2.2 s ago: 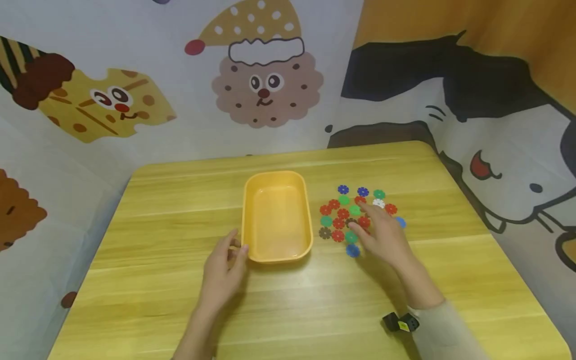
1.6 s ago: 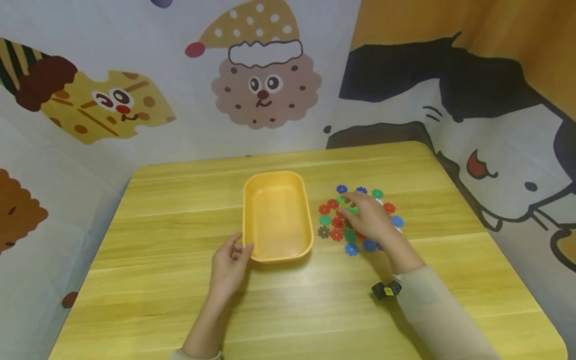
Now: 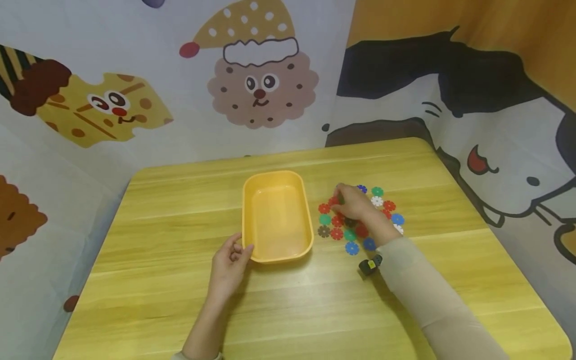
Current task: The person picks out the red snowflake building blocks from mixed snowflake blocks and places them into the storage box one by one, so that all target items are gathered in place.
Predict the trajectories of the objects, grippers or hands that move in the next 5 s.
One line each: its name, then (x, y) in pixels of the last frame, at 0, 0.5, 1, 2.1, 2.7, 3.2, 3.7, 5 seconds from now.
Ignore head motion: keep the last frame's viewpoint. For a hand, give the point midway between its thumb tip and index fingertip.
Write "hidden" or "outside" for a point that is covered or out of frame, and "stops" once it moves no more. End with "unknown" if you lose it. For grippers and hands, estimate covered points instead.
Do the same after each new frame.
red snowflake block: (333, 201) (334, 201) (332, 193) (294, 188) (278, 189) (271, 193) (265, 197) (266, 201)
right hand: (335, 203) (333, 205) (331, 194) (292, 189) (276, 191) (268, 196) (264, 200) (301, 182)

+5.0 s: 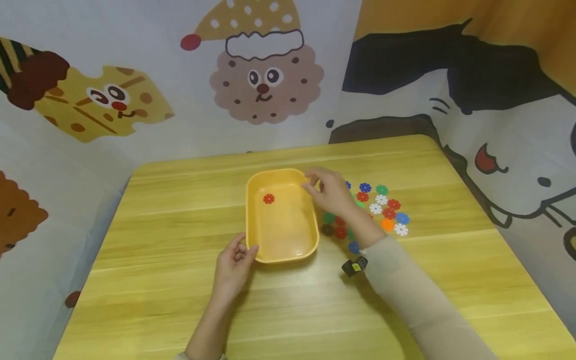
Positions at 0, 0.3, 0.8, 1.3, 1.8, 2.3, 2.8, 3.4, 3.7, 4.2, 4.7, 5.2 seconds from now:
red snowflake block: (326, 206) (326, 206) (326, 206) (327, 202) (328, 200) (325, 198) (318, 185) (294, 190) (285, 192) (275, 195) (270, 203) (270, 209)
right hand: (305, 180) (315, 183) (328, 203) (328, 203) (327, 203) (323, 201) (315, 186) (292, 192) (282, 194) (272, 197) (267, 207) (268, 209)

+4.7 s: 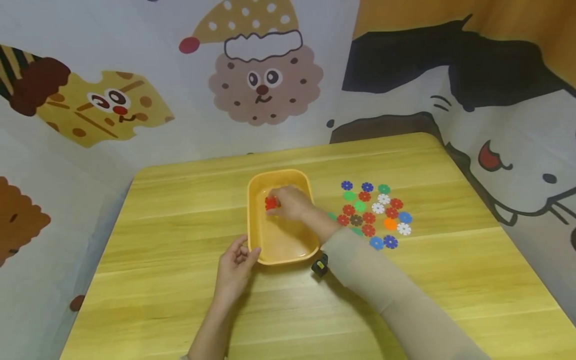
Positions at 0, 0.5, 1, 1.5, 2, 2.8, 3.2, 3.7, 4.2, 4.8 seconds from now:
red snowflake block: (343, 220) (343, 220) (343, 220) (343, 220) (343, 220) (343, 218) (342, 214) (343, 214) (343, 212) (328, 197)
right hand: (269, 209) (269, 210) (276, 191) (308, 178) (331, 189) (342, 222) (342, 219) (343, 217) (340, 218) (326, 200)

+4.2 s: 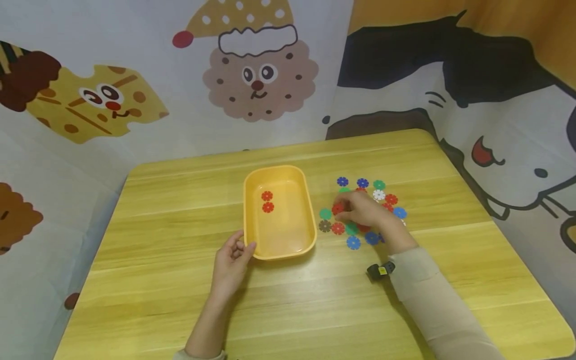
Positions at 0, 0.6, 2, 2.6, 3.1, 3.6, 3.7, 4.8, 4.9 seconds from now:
red snowflake block: (338, 208) (324, 193) (270, 205) (269, 217) stops
right hand: (335, 214) (322, 196) (268, 210) (268, 219) (269, 201) (297, 189) (301, 189) (341, 199) (344, 202)

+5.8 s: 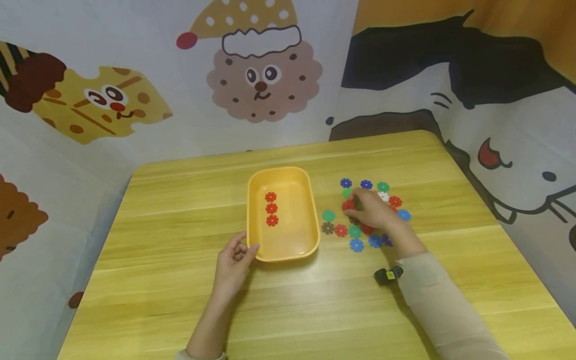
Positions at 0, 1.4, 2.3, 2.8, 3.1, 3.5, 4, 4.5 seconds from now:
red snowflake block: (347, 205) (321, 200) (287, 208) (274, 219) (273, 227) (271, 233) stops
right hand: (349, 208) (319, 201) (284, 212) (271, 223) (271, 234) (270, 235) (275, 211) (299, 201)

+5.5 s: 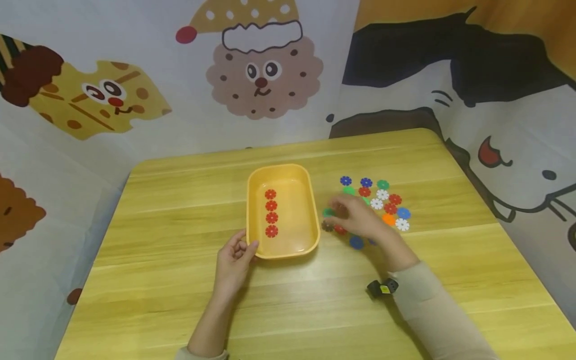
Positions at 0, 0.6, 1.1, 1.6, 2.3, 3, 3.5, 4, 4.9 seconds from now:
red snowflake block: (340, 228) (340, 226) (340, 225) (340, 226) (342, 222) (335, 205) (317, 205) (295, 212) (271, 232)
right hand: (328, 215) (340, 229) (340, 229) (341, 231) (341, 227) (332, 209) (315, 209) (293, 216) (270, 237)

